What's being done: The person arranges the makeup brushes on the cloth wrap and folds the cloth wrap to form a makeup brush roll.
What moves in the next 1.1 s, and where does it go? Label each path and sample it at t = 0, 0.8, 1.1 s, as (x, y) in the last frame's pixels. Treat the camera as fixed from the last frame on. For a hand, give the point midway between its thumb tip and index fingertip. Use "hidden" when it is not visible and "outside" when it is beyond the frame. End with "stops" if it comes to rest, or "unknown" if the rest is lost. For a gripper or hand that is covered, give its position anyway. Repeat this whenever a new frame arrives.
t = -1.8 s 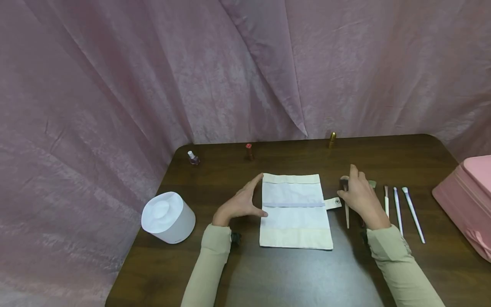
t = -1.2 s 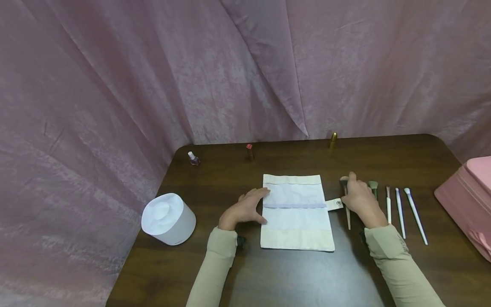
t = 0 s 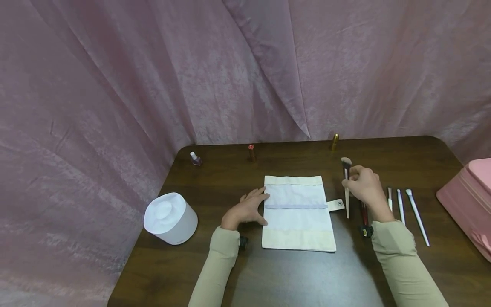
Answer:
beige-handled angled makeup brush: (347, 188) (322, 180) (317, 176)
right hand: (343, 176) (319, 166) (316, 164)

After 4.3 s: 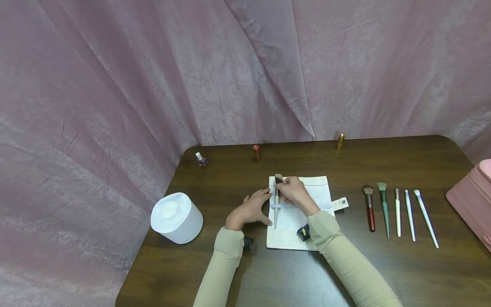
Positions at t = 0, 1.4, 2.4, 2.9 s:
right hand: (275, 187) (278, 199) (305, 178) (329, 178)

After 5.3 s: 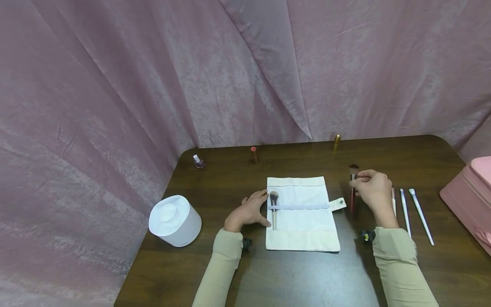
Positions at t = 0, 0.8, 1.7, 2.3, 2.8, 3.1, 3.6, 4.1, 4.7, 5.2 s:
red-handled powder brush: (353, 188) (339, 174) (308, 184) (302, 188) (293, 188) (291, 188) (287, 193) (288, 202) (288, 208) (288, 212)
right hand: (351, 178) (338, 167) (308, 180) (301, 184) (292, 182) (289, 179) (284, 182) (285, 192) (288, 194) (288, 199)

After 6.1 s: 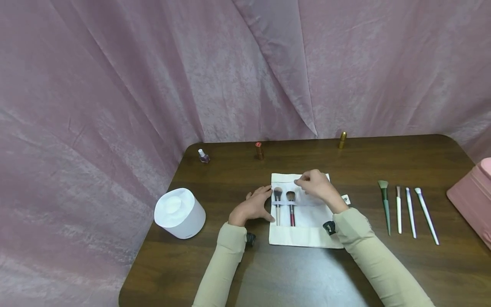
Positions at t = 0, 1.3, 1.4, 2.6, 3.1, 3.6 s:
green makeup brush: hidden hidden hidden (380, 207) (363, 192) (349, 180)
right hand: (294, 184) (362, 183) (370, 186) (376, 194) (357, 180) (347, 169)

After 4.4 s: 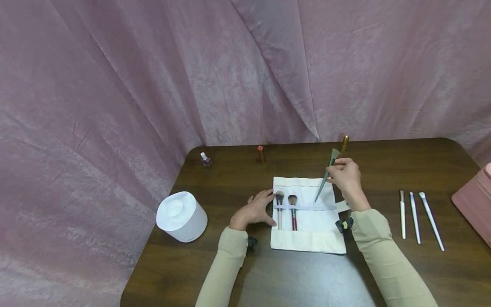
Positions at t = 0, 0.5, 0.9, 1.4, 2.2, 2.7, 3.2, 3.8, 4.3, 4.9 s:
green makeup brush: (326, 175) (315, 179) (309, 187) (306, 194) (306, 205) (307, 210) stops
right hand: (328, 165) (315, 169) (309, 175) (302, 182) (303, 192) (306, 196) (307, 200) (306, 196) (318, 182) (353, 183)

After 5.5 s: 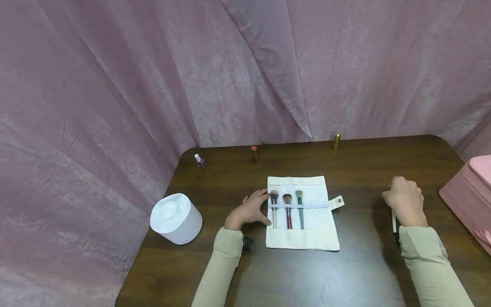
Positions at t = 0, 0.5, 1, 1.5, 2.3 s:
slim cream-handled makeup brush: (394, 213) (392, 211) (384, 208) (369, 198) (345, 180)
right hand: (386, 194) (390, 197) (380, 198) (364, 185) (345, 170)

